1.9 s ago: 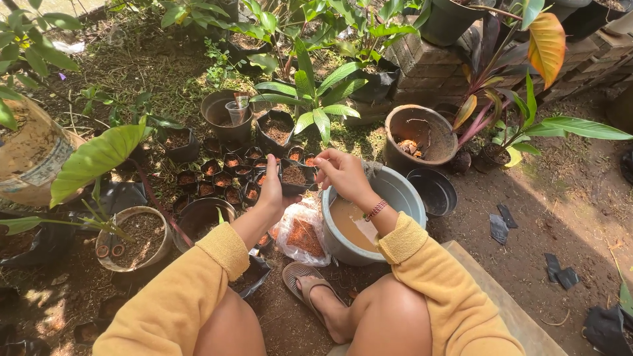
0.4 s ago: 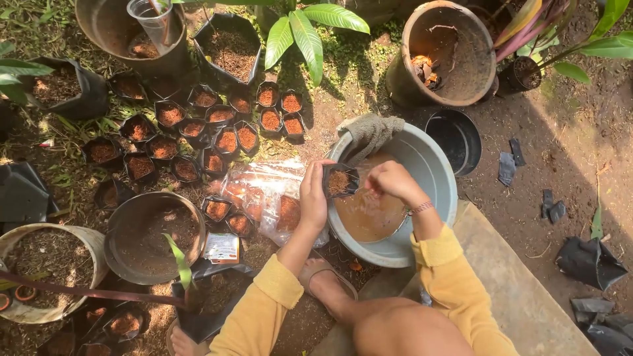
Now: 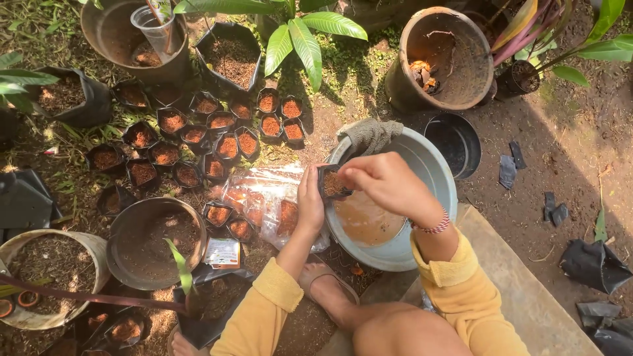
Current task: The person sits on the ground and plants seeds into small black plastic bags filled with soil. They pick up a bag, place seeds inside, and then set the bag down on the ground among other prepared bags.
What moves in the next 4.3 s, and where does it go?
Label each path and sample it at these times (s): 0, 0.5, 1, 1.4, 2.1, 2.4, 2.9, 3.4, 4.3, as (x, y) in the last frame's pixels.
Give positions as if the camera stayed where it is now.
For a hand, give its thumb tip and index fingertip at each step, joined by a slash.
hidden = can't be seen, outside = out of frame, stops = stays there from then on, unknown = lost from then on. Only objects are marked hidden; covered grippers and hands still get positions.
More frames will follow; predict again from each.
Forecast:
left hand: (312, 168)/(332, 166) (307, 170)/(314, 160) (312, 163)/(327, 154) (311, 165)/(330, 159) (306, 167)/(311, 159) (309, 165)/(316, 155) (305, 162)/(321, 163) (307, 166)/(315, 158) (307, 168)/(324, 162)
right hand: (353, 169)/(341, 178) (368, 179)/(366, 188) (369, 167)/(363, 180) (351, 169)/(331, 166) (368, 171)/(356, 173) (347, 197)/(350, 199) (352, 161)/(341, 171) (360, 169)/(356, 179) (340, 171)/(324, 155)

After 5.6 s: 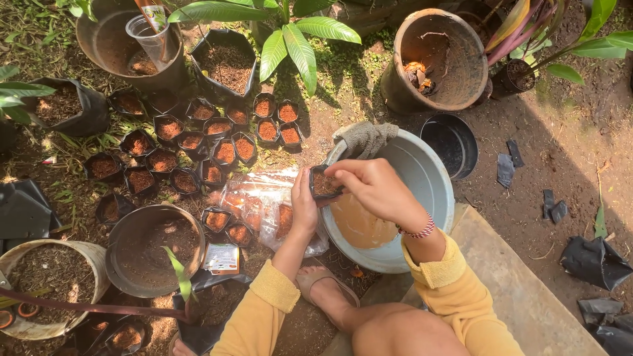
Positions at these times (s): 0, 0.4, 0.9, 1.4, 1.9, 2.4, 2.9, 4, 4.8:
left hand: (303, 172)/(324, 173) (304, 173)/(318, 166) (301, 173)/(315, 165) (302, 174)/(312, 163) (303, 173)/(306, 165) (305, 178)/(317, 171) (304, 176)/(308, 167) (305, 176)/(310, 167) (295, 176)/(311, 174)
right hand: (344, 173)/(329, 174) (351, 190)/(351, 194) (359, 167)/(350, 181) (379, 160)/(358, 163) (344, 197)/(347, 204) (335, 187)/(316, 184) (347, 197)/(354, 199) (353, 193)/(351, 195) (331, 200)/(320, 196)

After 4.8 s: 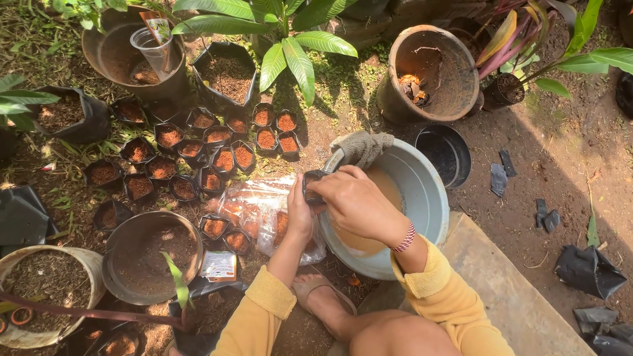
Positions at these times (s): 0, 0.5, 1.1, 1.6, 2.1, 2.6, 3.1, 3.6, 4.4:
small black soil-filled bag: (315, 188) (304, 197) (188, 279) outside outside outside outside outside hidden
left hand: (295, 179)/(311, 177) (286, 178)/(307, 171) (180, 254)/(188, 246) outside outside outside outside outside outside
right hand: (329, 195)/(318, 193) (311, 188)/(296, 179) (233, 261)/(195, 267) outside outside outside outside outside outside

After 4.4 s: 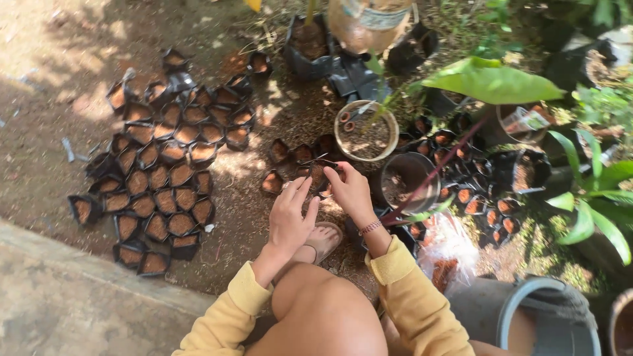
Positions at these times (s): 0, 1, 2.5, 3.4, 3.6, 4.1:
small black soil-filled bag: (321, 176) (620, 328) (577, 308) stops
left hand: (317, 199)/(312, 178) (552, 328)/(602, 285) (540, 320)/(555, 292) (535, 319)/(554, 295) (534, 319)/(552, 295) (531, 315)/(553, 294)
right hand: (322, 171)/(327, 169) (620, 320)/(604, 291) (619, 322)/(597, 318) (518, 331)/(508, 332) (591, 328)/(575, 325) (586, 328)/(571, 323)

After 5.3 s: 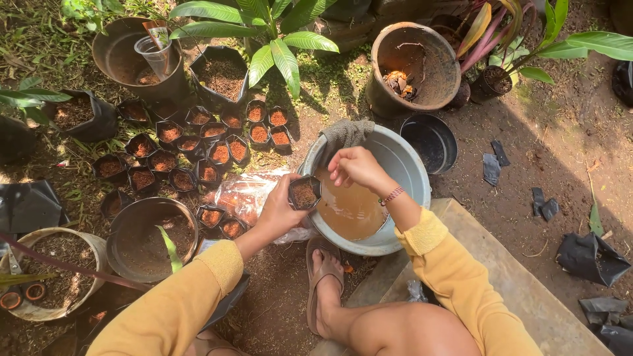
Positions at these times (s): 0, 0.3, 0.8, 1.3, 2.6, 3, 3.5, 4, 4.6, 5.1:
small black soil-filled bag: (304, 193) (305, 193) (304, 195) (305, 193) (304, 193) (304, 193) (295, 194) (288, 200) (293, 198) (297, 196)
left hand: (315, 211)/(301, 180) (315, 211)/(302, 180) (314, 212)/(302, 181) (316, 212)/(303, 180) (314, 211)/(303, 180) (312, 210)/(301, 179) (310, 210)/(300, 181) (300, 219)/(286, 188) (305, 215)/(292, 186) (308, 213)/(296, 184)
right hand: (342, 165)/(331, 171) (346, 205)/(346, 208) (321, 166)/(308, 172) (342, 175)/(336, 184) (346, 211)/(350, 213) (334, 171)/(331, 184) (307, 193)/(298, 197) (338, 174)/(335, 178) (333, 165)/(331, 176) (338, 171)/(332, 180)

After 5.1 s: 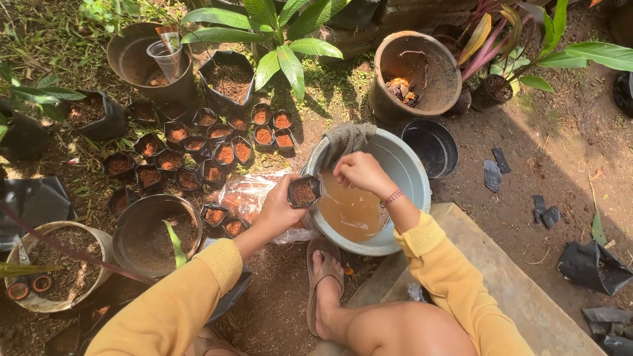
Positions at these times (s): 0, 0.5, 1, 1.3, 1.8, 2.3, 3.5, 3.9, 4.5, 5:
small black soil-filled bag: (304, 192) (311, 190) (308, 192) (308, 190) (308, 190) (300, 192) (119, 343) outside outside outside
left hand: (314, 209)/(303, 180) (319, 208)/(309, 178) (318, 208)/(308, 179) (317, 208)/(306, 179) (317, 208)/(308, 178) (310, 210)/(299, 181) outside/(97, 335) outside outside outside
right hand: (344, 170)/(338, 178) (348, 186)/(344, 194) (325, 182)/(306, 181) (347, 184)/(339, 191) (337, 169)/(331, 179) (330, 162)/(319, 159) (140, 320)/(137, 306) outside outside (105, 346)/(105, 348)

